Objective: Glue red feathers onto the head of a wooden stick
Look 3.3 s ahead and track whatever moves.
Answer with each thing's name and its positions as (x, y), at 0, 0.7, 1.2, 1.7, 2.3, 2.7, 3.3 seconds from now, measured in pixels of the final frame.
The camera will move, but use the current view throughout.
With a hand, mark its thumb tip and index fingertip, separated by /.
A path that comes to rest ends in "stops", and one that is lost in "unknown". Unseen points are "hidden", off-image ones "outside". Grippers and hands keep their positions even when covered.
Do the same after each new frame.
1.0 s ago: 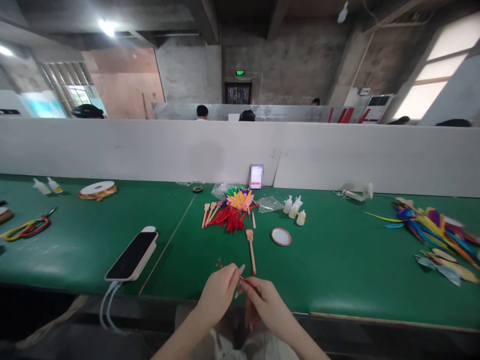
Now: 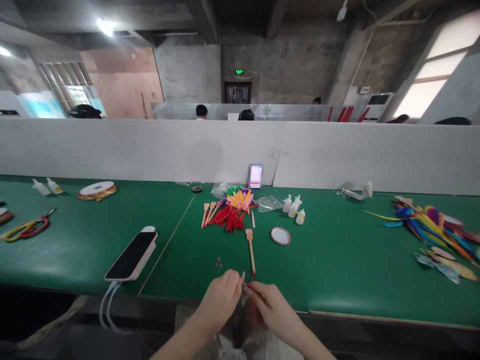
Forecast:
red feather: (253, 310) (265, 318) (263, 327) (297, 350) outside (289, 325) (262, 282)
left hand: (239, 278)/(239, 292) (245, 278)/(238, 299) (248, 274)/(241, 290) (248, 311)/(237, 333) (201, 254)/(191, 277) (221, 249)/(214, 262) (238, 253)/(239, 258)
right hand: (245, 287)/(248, 307) (254, 292)/(257, 315) (245, 295)/(246, 306) (260, 332)/(264, 352) (277, 334)/outside (258, 282)/(258, 305) (245, 273)/(253, 286)

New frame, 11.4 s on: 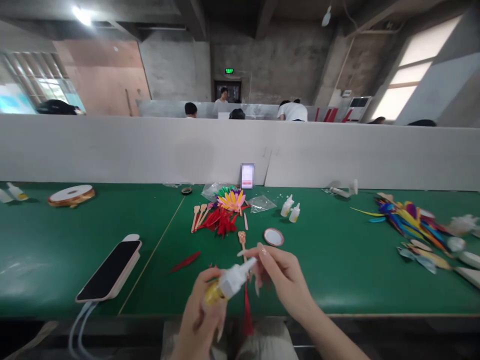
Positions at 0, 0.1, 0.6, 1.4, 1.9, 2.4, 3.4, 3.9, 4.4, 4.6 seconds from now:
wooden stick with red tassel: (244, 252) (244, 252) (250, 262) (250, 269) (248, 265) (245, 272) (249, 265) stops
glue bottle with yellow label: (228, 283) (209, 265) (226, 225) (232, 234) (249, 228) (247, 228) (251, 228) stops
left hand: (220, 293)/(217, 275) (206, 275)/(205, 267) (226, 217)/(223, 216) (234, 220)/(231, 221) (254, 218)/(252, 220) (244, 207)/(250, 225) (251, 206)/(253, 217) (245, 205)/(250, 220) (249, 210)/(251, 222) (250, 212)/(251, 222)
right hand: (259, 251)/(241, 257) (257, 250)/(244, 246) (243, 281)/(247, 264) (252, 268)/(256, 279) (250, 271)/(250, 281) (252, 261)/(251, 279) (246, 274)/(249, 276) stops

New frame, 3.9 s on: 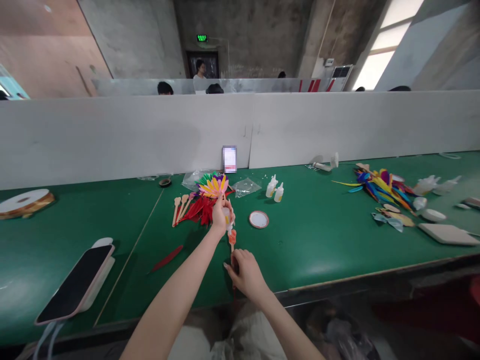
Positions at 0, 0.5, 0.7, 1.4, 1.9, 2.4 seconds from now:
left hand: (222, 194)/(229, 209) (227, 198)/(231, 211) (228, 200)/(231, 211) (232, 198)/(232, 209) (230, 195)/(232, 212) (229, 195)/(232, 212)

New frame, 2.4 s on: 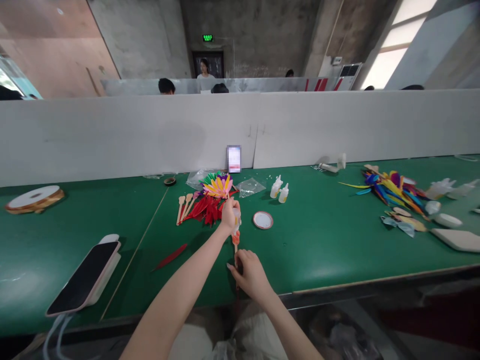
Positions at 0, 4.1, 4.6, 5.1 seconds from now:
glue bottle with yellow label: (236, 218) (239, 205) (236, 209) (233, 213)
right hand: (233, 264)/(238, 268) (242, 190)/(242, 198) (237, 194)/(238, 202) (235, 193)/(232, 203)

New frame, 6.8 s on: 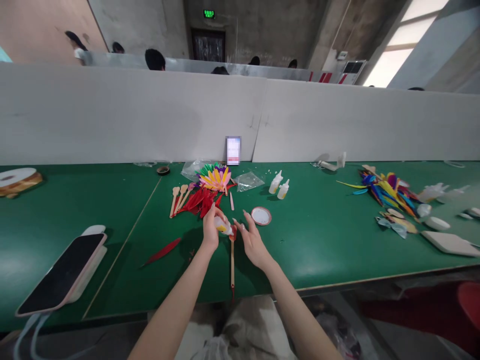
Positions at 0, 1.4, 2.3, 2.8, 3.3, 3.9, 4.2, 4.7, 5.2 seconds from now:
glue bottle with yellow label: (223, 226) (221, 229) (232, 228) (231, 220) (226, 217) (226, 226) (222, 223) stops
left hand: (215, 206)/(222, 220) (210, 211)/(218, 221) (235, 208)/(233, 218) (246, 224)/(238, 218) (238, 215)/(231, 215) (234, 221)/(228, 221) (231, 219)/(225, 219) stops

